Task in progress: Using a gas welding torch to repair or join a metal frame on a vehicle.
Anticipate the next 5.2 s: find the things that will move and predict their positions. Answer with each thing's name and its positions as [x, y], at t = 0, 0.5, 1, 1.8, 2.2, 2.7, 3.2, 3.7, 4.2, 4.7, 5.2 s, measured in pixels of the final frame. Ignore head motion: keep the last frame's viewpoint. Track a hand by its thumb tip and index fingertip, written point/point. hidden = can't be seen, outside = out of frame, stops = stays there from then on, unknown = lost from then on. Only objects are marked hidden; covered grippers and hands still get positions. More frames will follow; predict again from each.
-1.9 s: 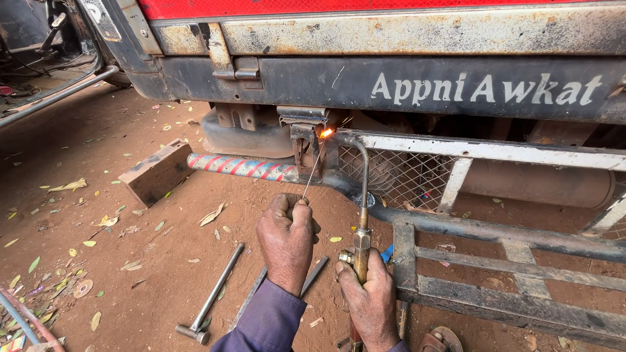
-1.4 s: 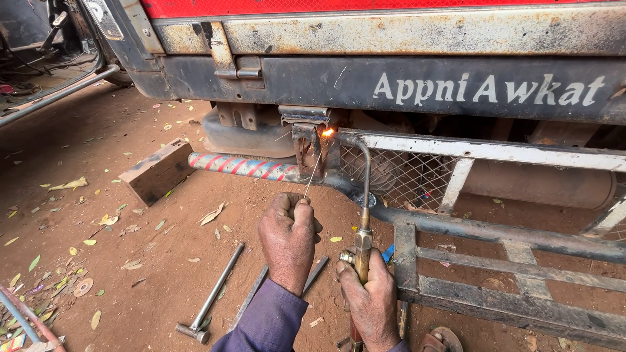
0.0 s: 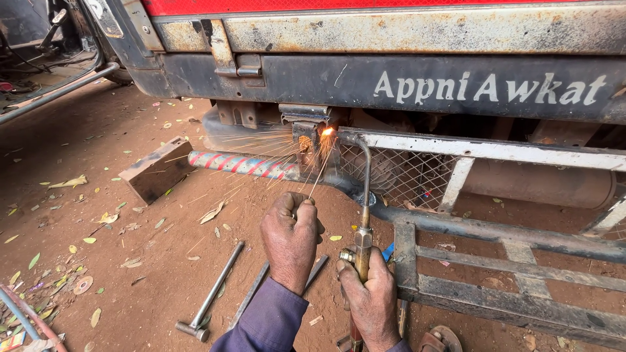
brass gas welding torch: [364, 234] [347, 258] [324, 264] [350, 264] [356, 261] [379, 248] [374, 247] [374, 245] [373, 246] [384, 247] [355, 257]
thin metal filler rod: [319, 174] [318, 203] hidden hidden hidden [315, 221] [307, 202] [320, 193] [313, 214] hidden hidden
left hand: [306, 202]/[313, 206] [326, 253]/[332, 232] [321, 251]/[320, 265] [350, 252]/[342, 260] [360, 256]/[349, 266] [317, 239]/[324, 227] [298, 226]/[301, 211] [296, 222]/[307, 240] [301, 224]/[309, 242] [314, 232]/[306, 238] [316, 241]/[309, 239]
right hand: [341, 266]/[348, 263] [328, 297]/[338, 271] [314, 307]/[320, 283] [332, 305]/[336, 277] [334, 301]/[339, 285] [362, 281]/[365, 280] [355, 278]/[360, 273] [354, 277]/[358, 275] [354, 277]/[359, 278] [360, 282]/[363, 273] [342, 306]/[339, 278]

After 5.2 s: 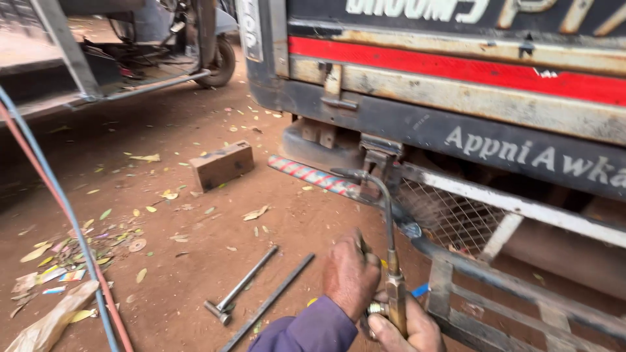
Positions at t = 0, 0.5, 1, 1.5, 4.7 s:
brass gas welding torch: [395, 279] [408, 269] [423, 263] [410, 276] [449, 252]
right hand: [377, 318]/[376, 294] [388, 297]/[394, 284] [403, 286]/[404, 282] [387, 313]/[389, 294] unknown

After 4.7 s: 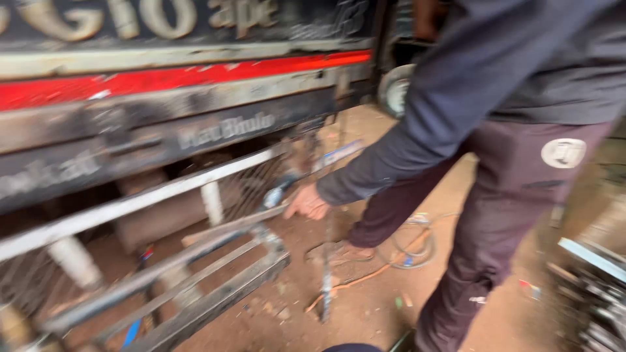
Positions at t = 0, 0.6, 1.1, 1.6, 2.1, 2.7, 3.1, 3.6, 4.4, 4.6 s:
brass gas welding torch: [14, 328] outside outside outside outside outside outside outside outside outside
right hand: [442, 203]/[441, 194] outside unknown

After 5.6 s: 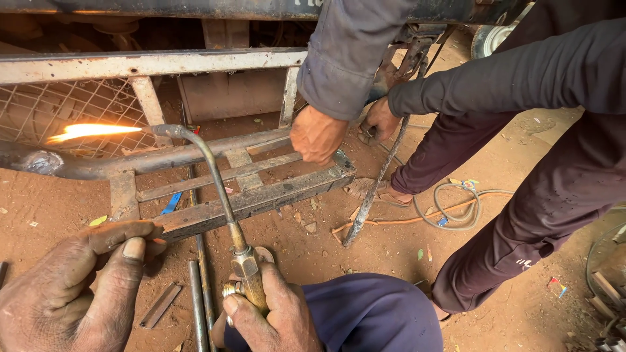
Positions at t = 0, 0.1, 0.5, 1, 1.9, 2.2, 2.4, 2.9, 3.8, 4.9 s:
brass gas welding torch: [246, 260] [244, 261] [242, 262] [238, 262] [232, 263] [237, 261] [234, 260] [256, 239] [250, 237] [256, 237]
left hand: [128, 241]/[138, 231] [127, 242]/[137, 232] [124, 244]/[137, 233] [128, 243]/[139, 230] [129, 241]/[136, 234] [130, 242]/[137, 234] [129, 239]/[138, 232] [157, 216]/[166, 205] [152, 222]/[155, 209] [154, 220]/[166, 209]

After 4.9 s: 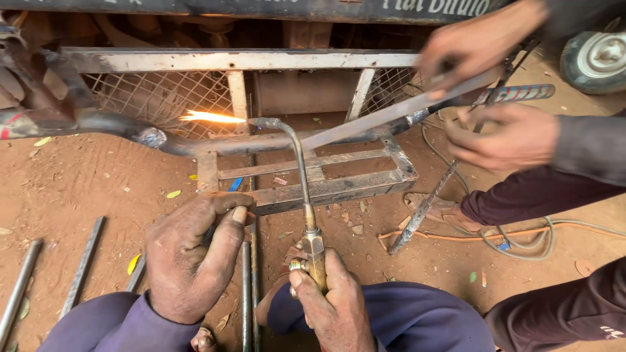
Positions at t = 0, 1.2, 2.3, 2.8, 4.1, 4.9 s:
left hand: [233, 214]/[242, 204] [229, 216]/[237, 204] [239, 217]/[241, 211] [242, 217]/[250, 206] [248, 221]/[252, 207] [248, 220]/[254, 209]

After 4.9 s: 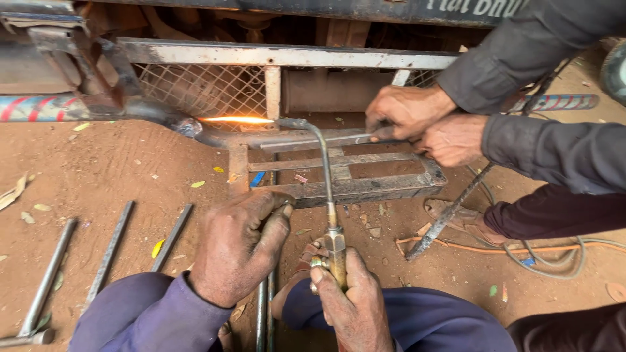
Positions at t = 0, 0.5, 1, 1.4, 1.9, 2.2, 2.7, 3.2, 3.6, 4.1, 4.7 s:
brass gas welding torch: [335, 239] [334, 238] [333, 239] [334, 239] [330, 240] [330, 241] [329, 241] [325, 245] [324, 246] [323, 243] [317, 244]
left hand: [282, 212]/[288, 202] [285, 214]/[289, 202] [283, 215]/[289, 204] [284, 216]/[289, 205] [285, 216]/[289, 206] [285, 216]/[289, 206] [284, 215]/[290, 207] [283, 212]/[284, 205] [282, 214]/[283, 207] [282, 214]/[285, 204] [291, 222]/[284, 217]
right hand: [316, 273]/[317, 261] [316, 271]/[316, 257] [316, 272]/[317, 256] [315, 272]/[316, 260] [313, 273]/[314, 262] [313, 274]/[312, 261] [311, 276]/[313, 267] [307, 280]/[310, 266] [306, 281]/[310, 261] [305, 280]/[313, 258] [300, 285]/[307, 258]

